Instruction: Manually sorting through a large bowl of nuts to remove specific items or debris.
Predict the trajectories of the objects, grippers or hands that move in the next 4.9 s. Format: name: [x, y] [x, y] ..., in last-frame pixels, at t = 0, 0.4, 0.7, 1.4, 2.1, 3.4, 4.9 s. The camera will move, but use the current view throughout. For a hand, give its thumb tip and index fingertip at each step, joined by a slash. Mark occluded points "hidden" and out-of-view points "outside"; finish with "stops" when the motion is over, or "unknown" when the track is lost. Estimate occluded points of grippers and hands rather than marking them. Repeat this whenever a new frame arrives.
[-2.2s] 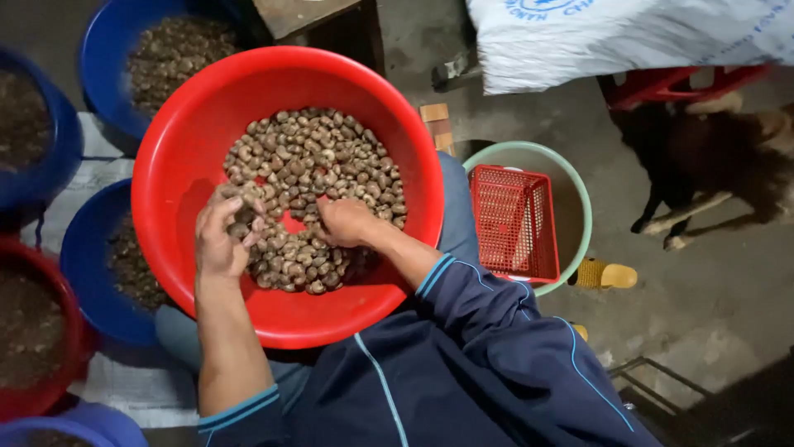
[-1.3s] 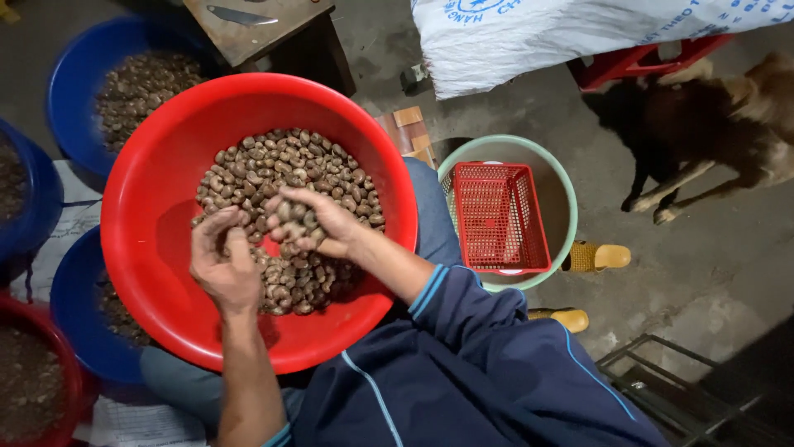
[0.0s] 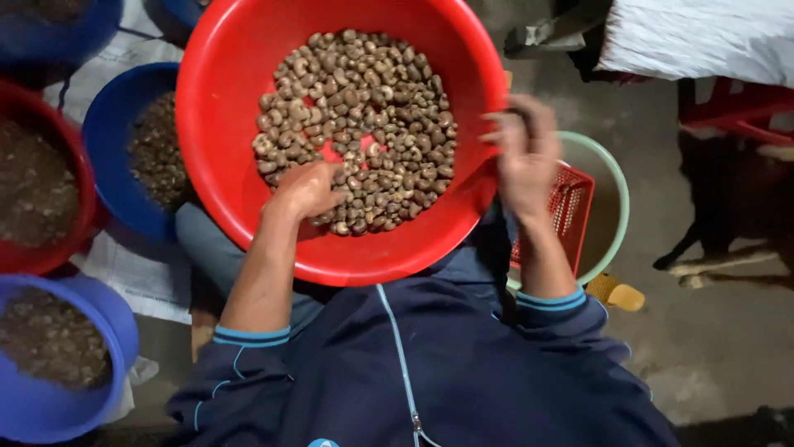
handful of brown cashew nuts: hidden hidden hidden hidden [371, 154] hidden [347, 167]
left hand: [340, 200]/[337, 186] [337, 175]/[340, 164] [343, 179]/[345, 170] [336, 141]/[333, 157] [333, 188]/[334, 174] [346, 206]/[343, 193] [330, 157]/[323, 150]
right hand: [509, 117]/[512, 97] [386, 172]/[374, 156] [380, 150]/[373, 139] [371, 200]/[376, 184] [381, 139]/[362, 130] [359, 153]/[370, 141] [355, 170]/[365, 176]

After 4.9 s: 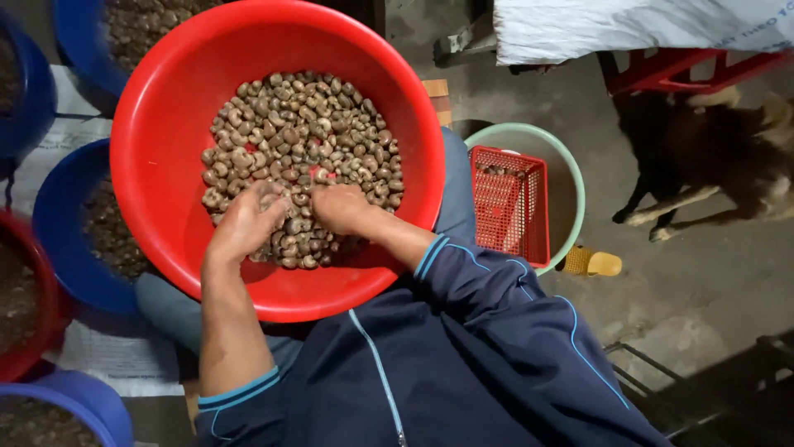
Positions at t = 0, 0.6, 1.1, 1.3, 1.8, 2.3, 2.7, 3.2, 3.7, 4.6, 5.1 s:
handful of brown cashew nuts: [304, 205] [290, 196] [323, 181] [377, 163] [510, 196] [495, 177] stops
left hand: [285, 199]/[279, 193] [304, 177]/[289, 168] [274, 171]/[271, 165] [300, 213]/[299, 203] [298, 235]/[298, 221] [302, 245]/[298, 222] [288, 200]/[303, 203] [305, 223]/[299, 225] [317, 239]/[306, 222] [292, 196]/[298, 198] [308, 226]/[306, 212]
right hand: [316, 204]/[327, 208] [291, 159]/[283, 179] [317, 138]/[305, 155] [386, 123]/[364, 135] [524, 176]/[516, 179] [501, 155]/[516, 143] [337, 229]/[328, 210] [334, 241]/[321, 219] [318, 195]/[327, 202] [331, 215]/[324, 211] [319, 183]/[321, 186]

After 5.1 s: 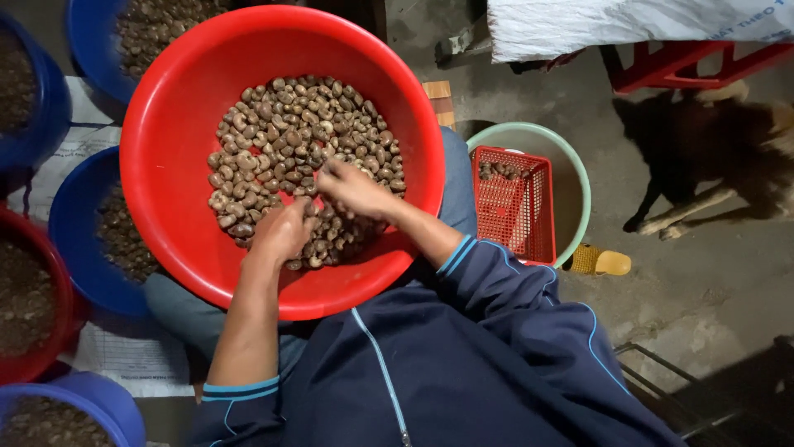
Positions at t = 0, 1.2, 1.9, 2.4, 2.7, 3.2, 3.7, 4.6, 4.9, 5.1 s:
left hand: [310, 224]/[308, 209] [314, 218]/[302, 212] [301, 193]/[295, 200] [323, 229]/[313, 218] [320, 229]/[311, 216] [308, 217]/[299, 211] [321, 223]/[313, 211] [317, 209]/[317, 181] [310, 204]/[301, 197] [305, 209]/[297, 193]
right hand: [320, 180]/[322, 183] [339, 202]/[339, 197] [311, 184]/[326, 197] [342, 207]/[340, 201] [329, 205]/[326, 203] [334, 204]/[335, 200] [324, 146]/[324, 161] [354, 194]/[355, 189] [353, 199]/[346, 184] [352, 199]/[351, 190]

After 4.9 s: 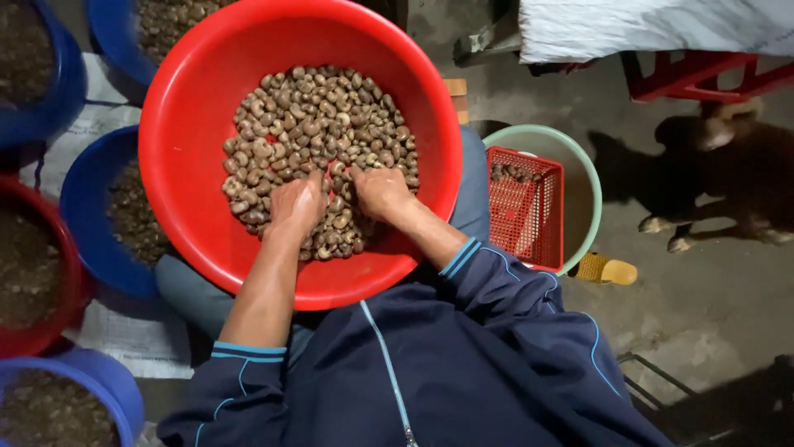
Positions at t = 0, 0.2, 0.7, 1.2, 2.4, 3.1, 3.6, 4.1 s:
handful of brown cashew nuts: hidden hidden [342, 184] [333, 178] [527, 175] [516, 181] [509, 184] [509, 184]
left hand: [320, 195]/[312, 187] [315, 200]/[308, 183] [315, 210]/[302, 193] [315, 172]/[301, 164] [333, 223]/[330, 204] [313, 203]/[311, 198] [309, 207]/[306, 203] [321, 208]/[327, 183]
right hand: [363, 192]/[357, 177] [362, 192]/[362, 183] [335, 150]/[336, 161] [334, 138]/[345, 155] [545, 147]/[529, 150] [488, 120]/[492, 108] [344, 205]/[336, 195] [338, 176]/[347, 167]

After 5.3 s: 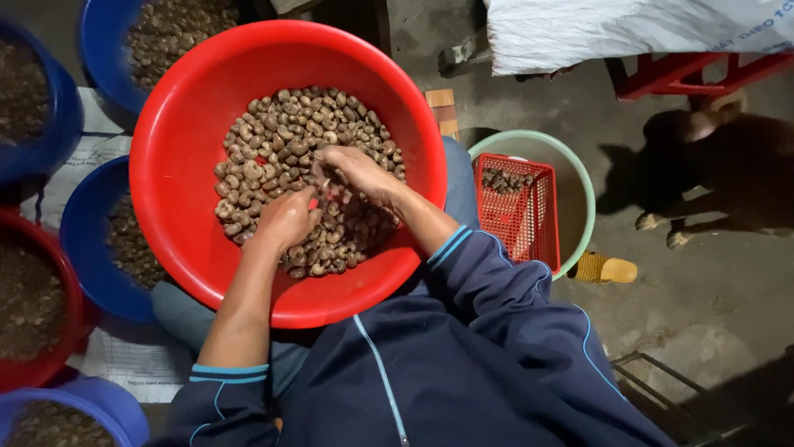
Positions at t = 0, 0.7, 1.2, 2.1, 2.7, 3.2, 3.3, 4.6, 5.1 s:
handful of brown cashew nuts: [333, 181] hidden hidden [347, 169] hidden hidden hidden hidden [339, 161]
left hand: [316, 214]/[311, 194] [322, 217]/[311, 206] [307, 177]/[303, 185] [333, 219]/[328, 206] [330, 219]/[323, 193] [328, 215]/[319, 212] [327, 204]/[318, 203] [318, 205]/[310, 188] [322, 180]/[327, 212]
right hand: [320, 152]/[315, 168] [350, 182]/[342, 167] [346, 187]/[341, 185] [340, 134]/[331, 148] [357, 180]/[356, 171] [355, 179]/[353, 176] [351, 177]/[347, 171] [327, 180]/[340, 180] [338, 121]/[335, 139]

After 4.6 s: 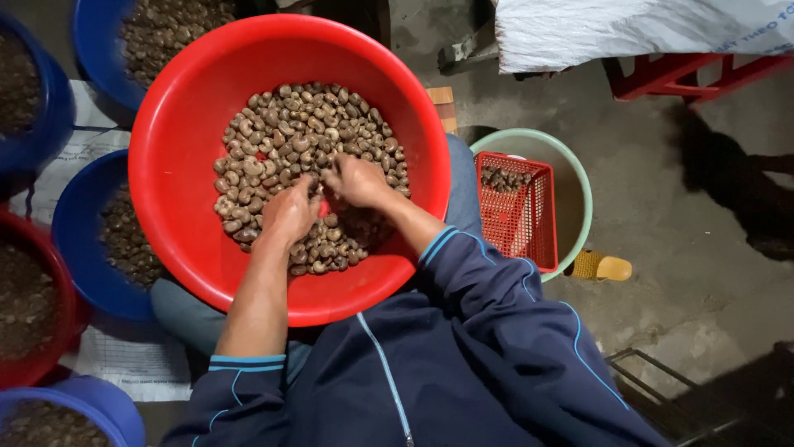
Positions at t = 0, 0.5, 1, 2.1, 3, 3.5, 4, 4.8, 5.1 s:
handful of brown cashew nuts: hidden [338, 161] hidden [307, 180] [514, 194] [501, 186] stops
left hand: [318, 204]/[309, 188] [323, 180]/[327, 212] [310, 200]/[303, 181] [294, 164]/[290, 156] [338, 214]/[335, 196] [364, 236]/[357, 220] [343, 227]/[344, 208] [348, 230]/[350, 214] [348, 221]/[346, 211]
right hand: [327, 180]/[340, 180] [339, 120]/[336, 138] [342, 180]/[342, 179] [302, 137]/[295, 172] [534, 176]/[521, 185] [526, 143]/[532, 138] [375, 228]/[364, 212] [380, 212]/[381, 202] [367, 219]/[382, 207]

